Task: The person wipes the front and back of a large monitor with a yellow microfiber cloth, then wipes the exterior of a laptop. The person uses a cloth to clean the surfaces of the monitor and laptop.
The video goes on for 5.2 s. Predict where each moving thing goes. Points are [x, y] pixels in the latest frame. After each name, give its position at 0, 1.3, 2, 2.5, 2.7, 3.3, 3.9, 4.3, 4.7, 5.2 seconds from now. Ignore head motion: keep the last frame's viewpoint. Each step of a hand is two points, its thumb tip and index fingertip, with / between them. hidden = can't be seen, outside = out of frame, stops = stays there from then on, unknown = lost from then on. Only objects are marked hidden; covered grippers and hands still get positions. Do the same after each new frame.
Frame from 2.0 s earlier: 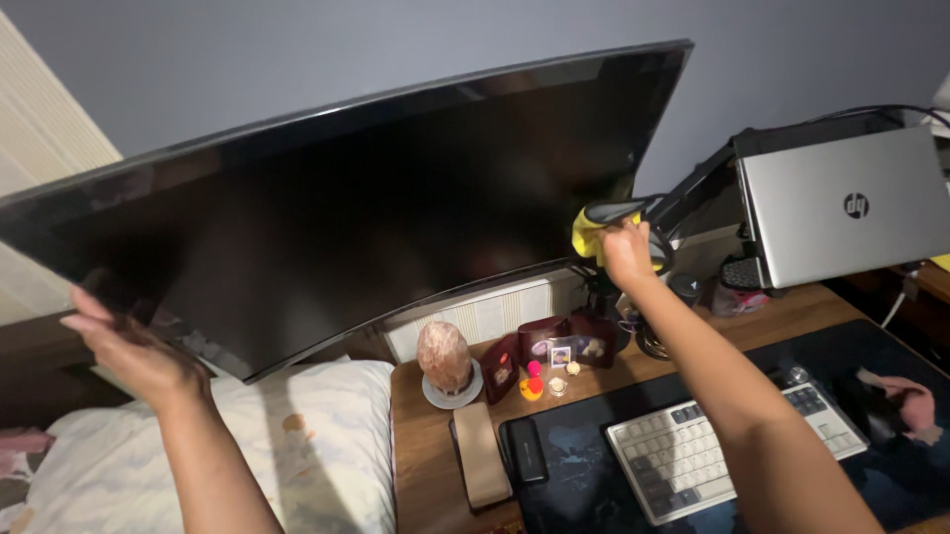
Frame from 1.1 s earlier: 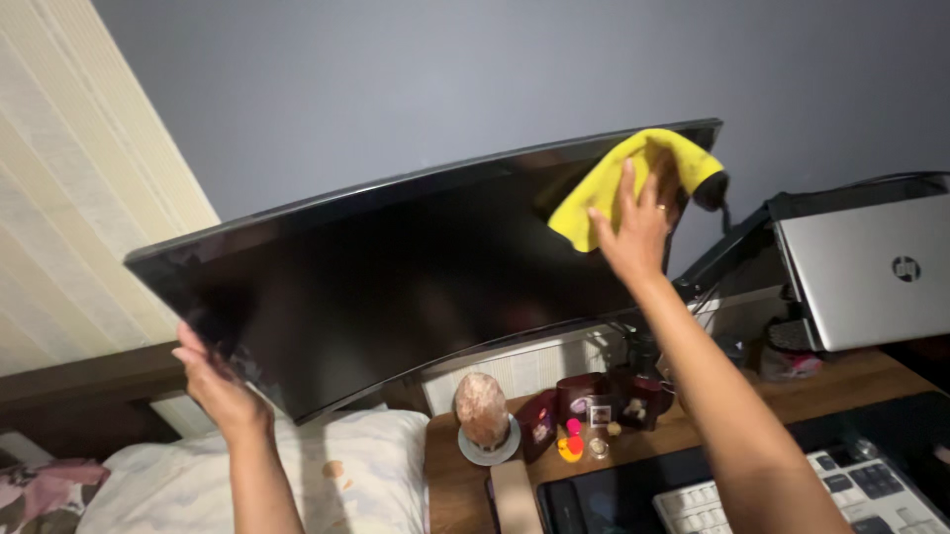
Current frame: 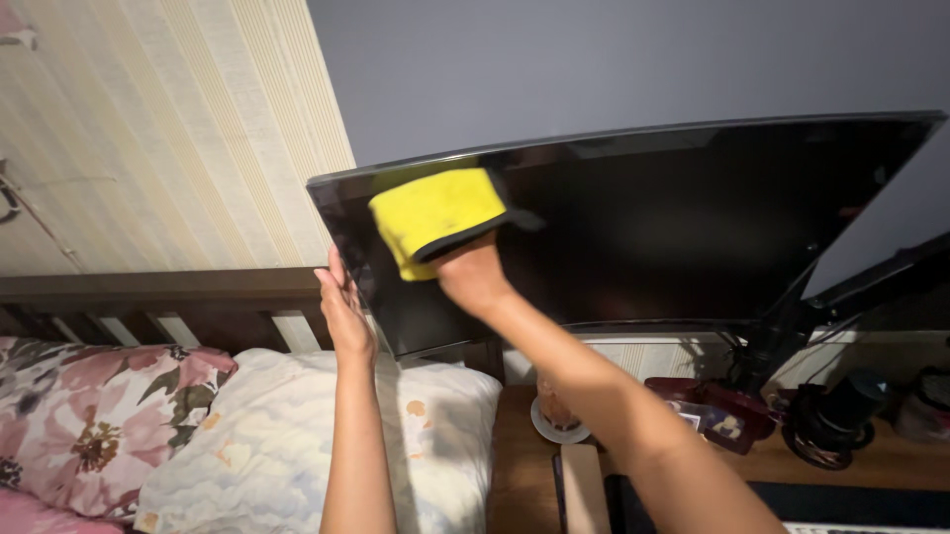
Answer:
yellow microfiber cloth: [438, 218] [642, 326] [787, 340] [783, 305] [797, 288] outside [804, 109] [658, 135] [663, 139] [688, 142]
black curved monitor: [609, 237] [550, 235] [539, 236] [532, 245] [537, 248] [529, 234] [574, 237] [581, 234] [572, 231] [572, 238]
left hand: [318, 274]/[337, 247] [304, 287]/[312, 255] [334, 285]/[312, 266] [349, 279]/[317, 266] [351, 280]/[316, 269] [348, 288]/[321, 268] [346, 279]/[334, 251] [344, 279]/[334, 251] [341, 281]/[335, 254] [343, 292]/[333, 262]
right hand: [428, 251]/[416, 225] [650, 346]/[644, 341] [772, 357]/[766, 343] [794, 308]/[824, 280] [810, 290]/[839, 257] [934, 144]/outside [771, 145]/[749, 110] [642, 147]/[616, 115] [654, 153]/[624, 112] [680, 154]/[650, 112]

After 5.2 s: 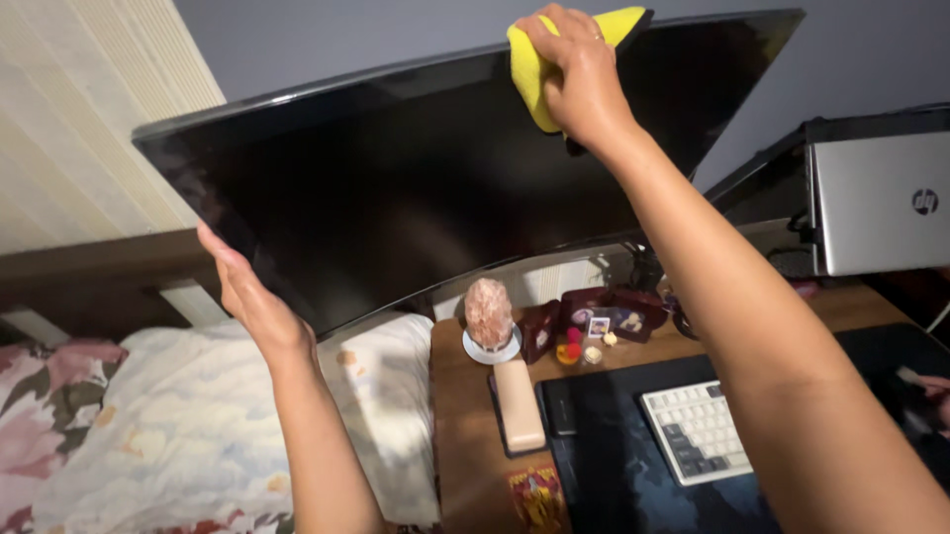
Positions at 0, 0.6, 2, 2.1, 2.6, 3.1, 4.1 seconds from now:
yellow microfiber cloth: [561, 59] [558, 95] [772, 310] [831, 338] outside outside hidden
black curved monitor: [463, 166] [479, 204] [741, 495] [775, 532] outside outside outside
left hand: [221, 250]/[204, 219] [273, 322]/[235, 276] outside outside outside outside outside
right hand: [556, 72]/[523, 28] [575, 105]/[537, 41] [833, 324]/[778, 233] [892, 351]/[855, 264] outside outside unknown

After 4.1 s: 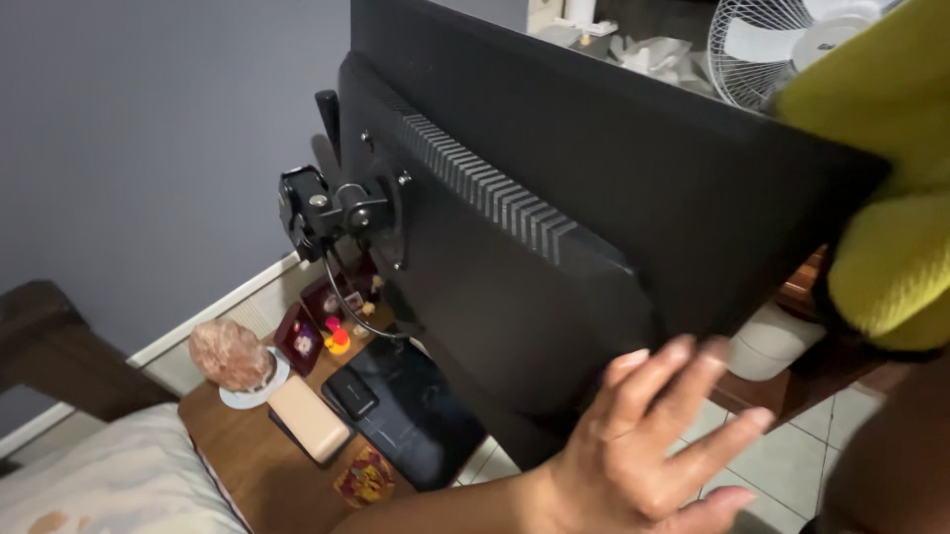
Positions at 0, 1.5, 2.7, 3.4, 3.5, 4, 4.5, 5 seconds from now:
yellow microfiber cloth: [883, 185] [653, 82] outside outside outside [383, 32] [372, 122] [371, 70]
black curved monitor: [557, 223] [522, 254] [485, 218] [482, 208] [500, 210] [546, 219] [579, 221] [540, 213]
left hand: [741, 496]/[755, 415] [700, 183]/[711, 79] outside outside outside [389, 48]/[402, 64] [375, 104]/[375, 122] [374, 61]/[387, 81]
right hand: [825, 193]/[829, 126] [885, 154]/[868, 112] [657, 98]/[654, 57] [678, 140]/[675, 82] [702, 139]/[697, 83] [770, 157]/[769, 123] [832, 160]/[836, 127] [760, 146]/[764, 112]

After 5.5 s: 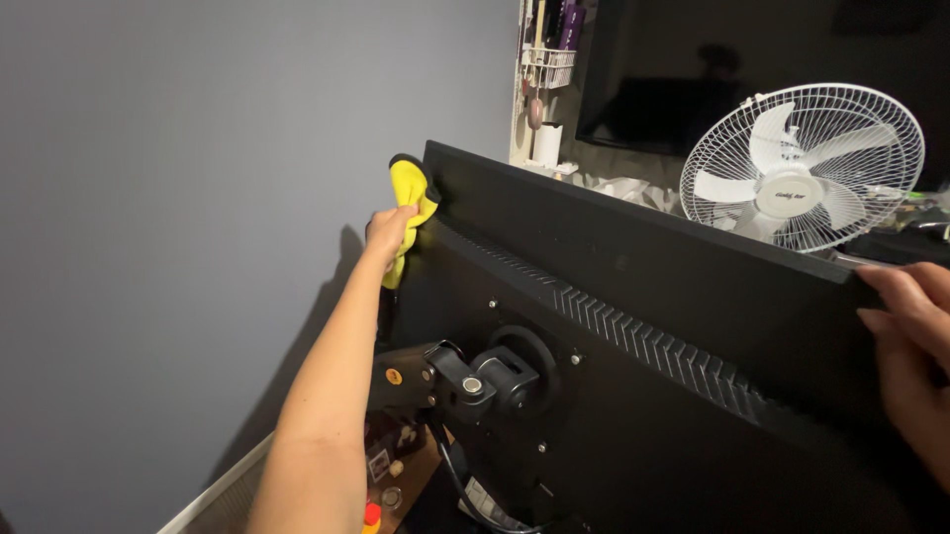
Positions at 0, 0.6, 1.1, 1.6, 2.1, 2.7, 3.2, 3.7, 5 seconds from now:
yellow microfiber cloth: [407, 211] [404, 199] [451, 181] [499, 231] [544, 279] [862, 439] outside [809, 443] outside
black curved monitor: [631, 368] [630, 373] [647, 379] [753, 434] [784, 469] [809, 474] [827, 450] [832, 443] [808, 435]
left hand: [412, 210]/[416, 222] [426, 202]/[433, 194] [477, 190]/[466, 180] [539, 242]/[502, 220] [601, 293]/[574, 256] outside outside outside/[885, 388] outside
right hand: [866, 305]/[860, 264] [864, 313]/[857, 276] [875, 315]/[875, 270] [938, 322]/[907, 288] outside outside outside outside outside

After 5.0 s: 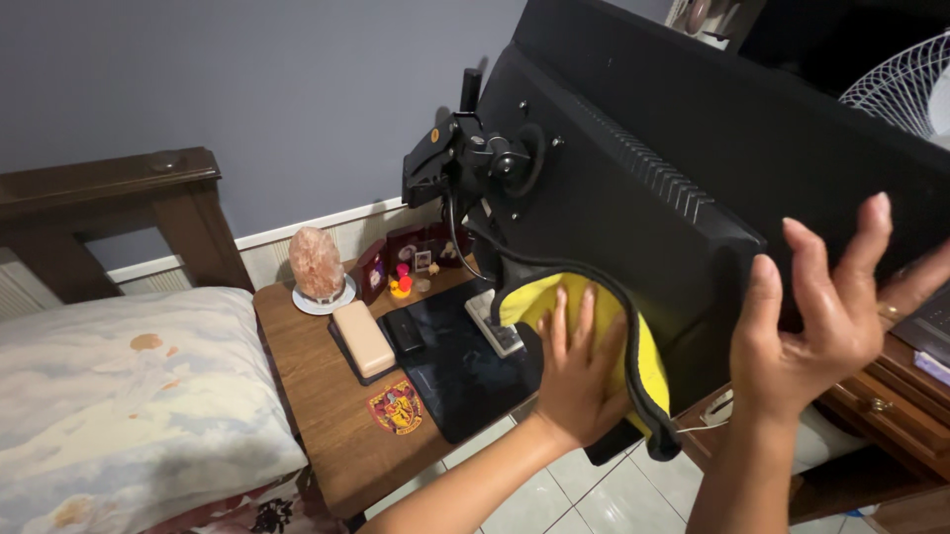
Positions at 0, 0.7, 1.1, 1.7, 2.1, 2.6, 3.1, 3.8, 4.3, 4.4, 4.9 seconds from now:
yellow microfiber cloth: [591, 338] [570, 176] [580, 175] [523, 244] [525, 257] [580, 218] [557, 142] [494, 160] [544, 236] [551, 285] [574, 424]
black curved monitor: [675, 215] [686, 231] [687, 228] [677, 219] [677, 221] [672, 217] [682, 223] [679, 227] [673, 216] [669, 218] [655, 210]
left hand: [640, 390]/[622, 313] [618, 190]/[593, 135] [617, 183]/[586, 132] [554, 251]/[529, 210] [564, 264]/[541, 222] [628, 240]/[605, 178] [556, 115]/[556, 86] [525, 162]/[510, 145] [559, 249]/[558, 214] [562, 302]/[565, 265] [590, 455]/[576, 401]
right hand: [768, 274]/[778, 249] [757, 280]/[772, 255] [757, 267]/[773, 249] [763, 277]/[783, 244] [765, 277]/[791, 253] [739, 275]/[760, 251] [749, 270]/[767, 248] [746, 270]/[761, 252] [749, 267]/[765, 245] [747, 270]/[763, 246] [737, 265]/[751, 247]

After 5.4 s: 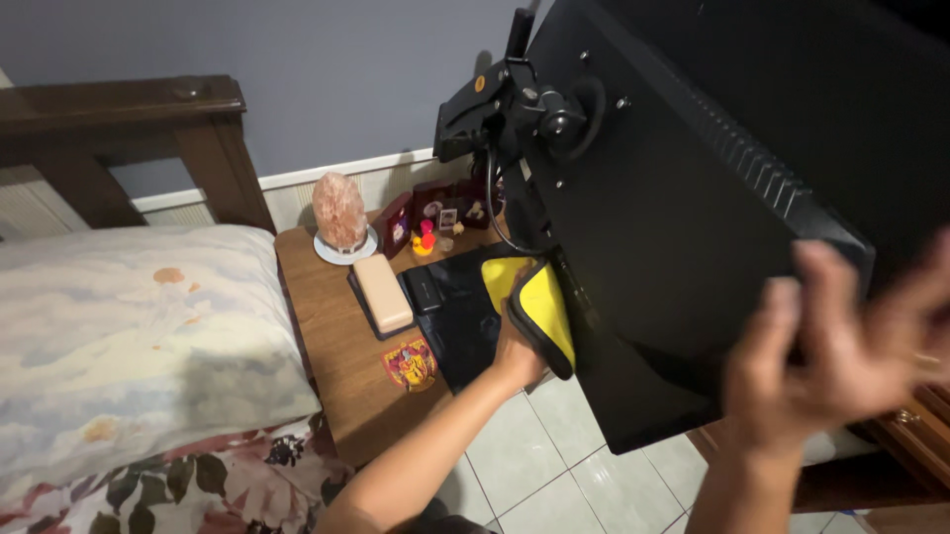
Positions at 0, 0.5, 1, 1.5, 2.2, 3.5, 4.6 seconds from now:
yellow microfiber cloth: [531, 307] [511, 266] [513, 244] [488, 200] [472, 233] [454, 126] [447, 113]
black curved monitor: [727, 200] [678, 175] [640, 144] [630, 124] [605, 111] [600, 104] [576, 59]
left hand: [560, 325]/[544, 276] [532, 278]/[516, 231] [516, 236]/[523, 230] [507, 192]/[511, 191] [472, 213]/[480, 211] [461, 104]/[471, 100] [462, 107]/[471, 103]
right hand: [778, 280]/[783, 245] [679, 253]/[692, 226] [663, 216]/[676, 202] [637, 230]/[655, 209] [598, 208]/[614, 187] [515, 139]/[538, 90] [525, 147]/[554, 112]

